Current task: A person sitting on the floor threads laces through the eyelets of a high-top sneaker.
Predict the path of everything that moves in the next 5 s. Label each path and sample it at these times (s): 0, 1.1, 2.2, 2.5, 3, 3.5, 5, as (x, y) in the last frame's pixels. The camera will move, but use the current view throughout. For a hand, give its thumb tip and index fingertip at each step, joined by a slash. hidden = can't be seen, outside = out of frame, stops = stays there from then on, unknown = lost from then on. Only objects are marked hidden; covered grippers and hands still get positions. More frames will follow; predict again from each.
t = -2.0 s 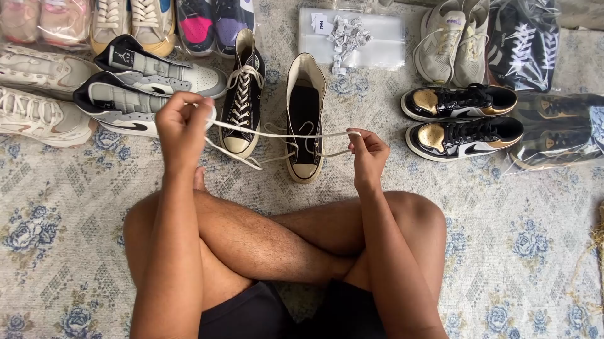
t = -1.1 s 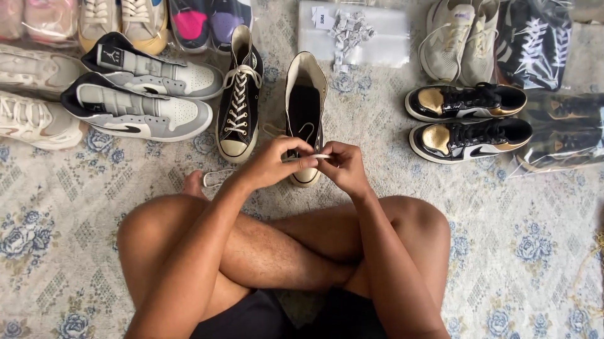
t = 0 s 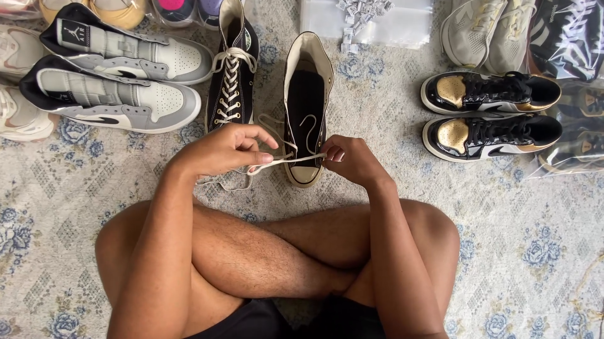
white shoelace: (294, 158) (307, 154) (298, 158) (297, 145) (295, 142) (298, 142) (316, 205)
black high-top sneaker: (307, 111) (307, 111) (307, 111) (307, 111) (305, 109) (308, 109) (331, 152)
left hand: (268, 160)/(275, 148) (304, 159)/(309, 152) (305, 127)/(308, 110) (291, 119)/(284, 119) (300, 145)/(290, 151) (300, 131)/(297, 130) (335, 128)/(330, 72)
right hand: (326, 164)/(324, 154) (322, 161)/(320, 156) (315, 150)/(312, 146) (312, 155)/(309, 144) (303, 148)/(308, 146) (313, 149)/(320, 152) (367, 135)/(355, 128)

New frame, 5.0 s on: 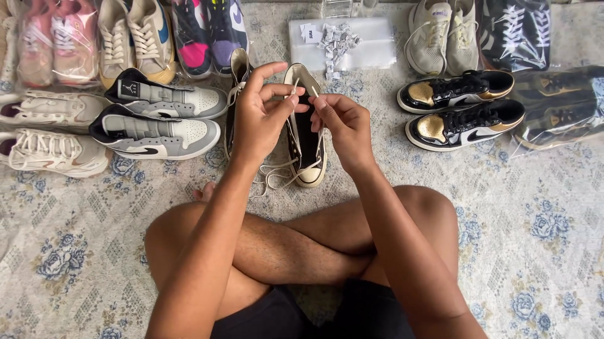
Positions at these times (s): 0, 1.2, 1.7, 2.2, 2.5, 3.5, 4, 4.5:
white shoelace: (294, 162) (304, 161) (309, 146) (306, 142) (305, 139) (305, 137) (302, 118) (298, 114)
left hand: (295, 101)/(284, 65) (316, 99)/(313, 87) (314, 96)/(313, 87) (307, 86)/(305, 75) (305, 81)/(301, 71) (303, 79)/(302, 72) (292, 42)/(288, 45) (297, 57)/(285, 47)
right hand: (319, 105)/(312, 103) (317, 106)/(313, 97) (309, 119)/(308, 120) (306, 121)/(296, 112) (303, 125)/(296, 120) (300, 133)/(301, 133) (305, 133)/(304, 134) (301, 126)/(303, 122)

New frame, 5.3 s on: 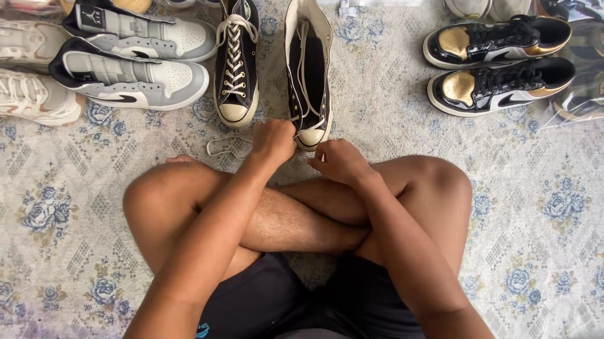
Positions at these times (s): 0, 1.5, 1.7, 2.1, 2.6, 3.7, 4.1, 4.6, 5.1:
left hand: (292, 141)/(287, 139) (280, 135)/(280, 130) (287, 135)/(285, 135) (301, 117)/(294, 107) (290, 124)/(293, 122) (307, 95)/(302, 100) (307, 85)/(301, 79) (280, 143)/(283, 144) (293, 147)/(290, 149)
right hand: (313, 161)/(321, 164) (325, 124)/(332, 128) (319, 128)/(329, 116) (322, 125)/(324, 123) (320, 122)/(329, 101) (311, 93)/(313, 95) (314, 86)/(314, 83) (316, 139)/(302, 129) (320, 139)/(314, 141)

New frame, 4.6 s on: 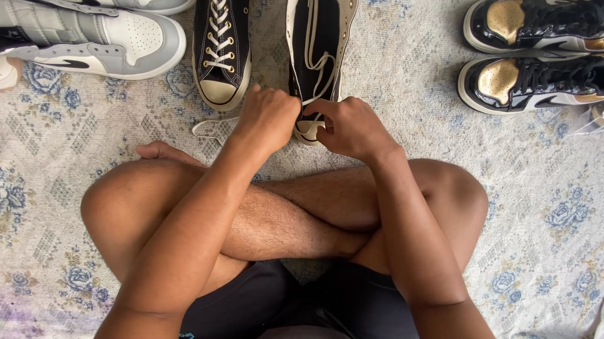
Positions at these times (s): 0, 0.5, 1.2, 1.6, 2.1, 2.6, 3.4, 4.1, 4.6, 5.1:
white shoelace: (319, 80) (317, 82) (321, 96) (321, 90) (322, 92) (323, 92) (322, 93) (321, 101) (327, 71) (334, 123)
left hand: (280, 121)/(283, 124) (297, 132)/(293, 135) (309, 124)/(303, 127) (316, 131)/(311, 138) (318, 130)/(314, 137) (328, 139)/(315, 143) (307, 134)/(304, 145) (267, 158)/(273, 152) (337, 123)/(335, 122) (296, 137)/(294, 136)
right hand: (326, 128)/(310, 113) (332, 128)/(324, 130) (349, 119)/(345, 123) (346, 104)/(347, 102) (346, 113)/(339, 90) (349, 112)/(341, 84) (346, 109)/(344, 101) (344, 109)/(346, 105) (347, 102)/(337, 85) (393, 134)/(389, 118)

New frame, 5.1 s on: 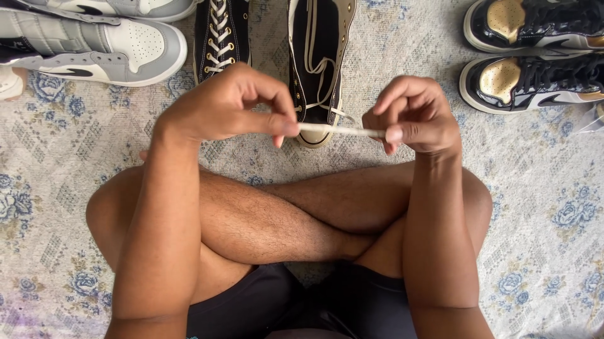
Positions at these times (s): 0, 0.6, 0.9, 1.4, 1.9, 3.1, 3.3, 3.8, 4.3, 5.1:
white shoelace: (326, 122) (316, 113) (315, 108) (314, 99) (317, 76) (318, 62) (318, 59) (318, 52) (310, 60) (307, 74)
left hand: (288, 137)/(286, 136) (251, 134)/(249, 139) (246, 121)/(248, 127) (267, 106)/(262, 108) (301, 99)/(296, 92) (311, 71)/(308, 72) (309, 67)/(309, 69) (310, 46)/(307, 43) (300, 41)/(299, 34) (300, 135)/(294, 136)
right hand: (386, 131)/(381, 115) (368, 133)/(365, 124) (368, 125)/(369, 122) (356, 111)/(360, 102) (321, 109)/(328, 100) (323, 82)/(319, 78) (326, 80)/(324, 77) (330, 67)/(332, 63) (327, 71)/(333, 48) (329, 132)/(322, 122)

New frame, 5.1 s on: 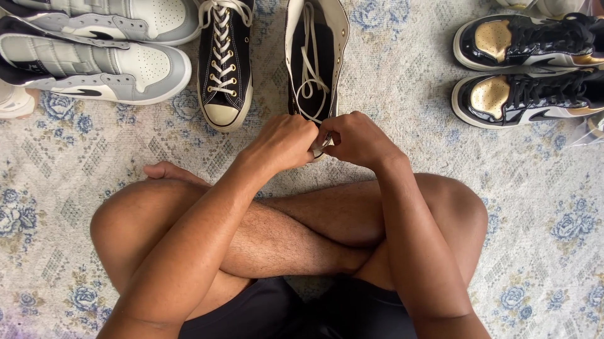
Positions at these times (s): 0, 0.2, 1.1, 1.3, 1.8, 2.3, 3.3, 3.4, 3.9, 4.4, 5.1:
white shoelace: (310, 94) (310, 94) (320, 114) (320, 113) (313, 123) (313, 119) (310, 88) (312, 87) (317, 73) (310, 82) (311, 87)
left hand: (302, 151)/(297, 153) (299, 148)/(295, 149) (310, 128)/(319, 94) (313, 131)/(312, 134) (279, 159)/(275, 167) (269, 144)/(268, 154) (298, 123)/(297, 120) (301, 120)/(299, 116) (306, 75)/(312, 74) (282, 121)/(277, 119) (283, 114)/(276, 124)
right hand: (331, 150)/(324, 140) (329, 151)/(324, 142) (327, 131)/(327, 124) (332, 130)/(333, 125) (341, 148)/(342, 140) (347, 146)/(346, 137) (323, 127)/(329, 124) (326, 126)/(328, 126) (320, 94)/(322, 91) (338, 121)/(351, 129) (347, 124)/(346, 130)

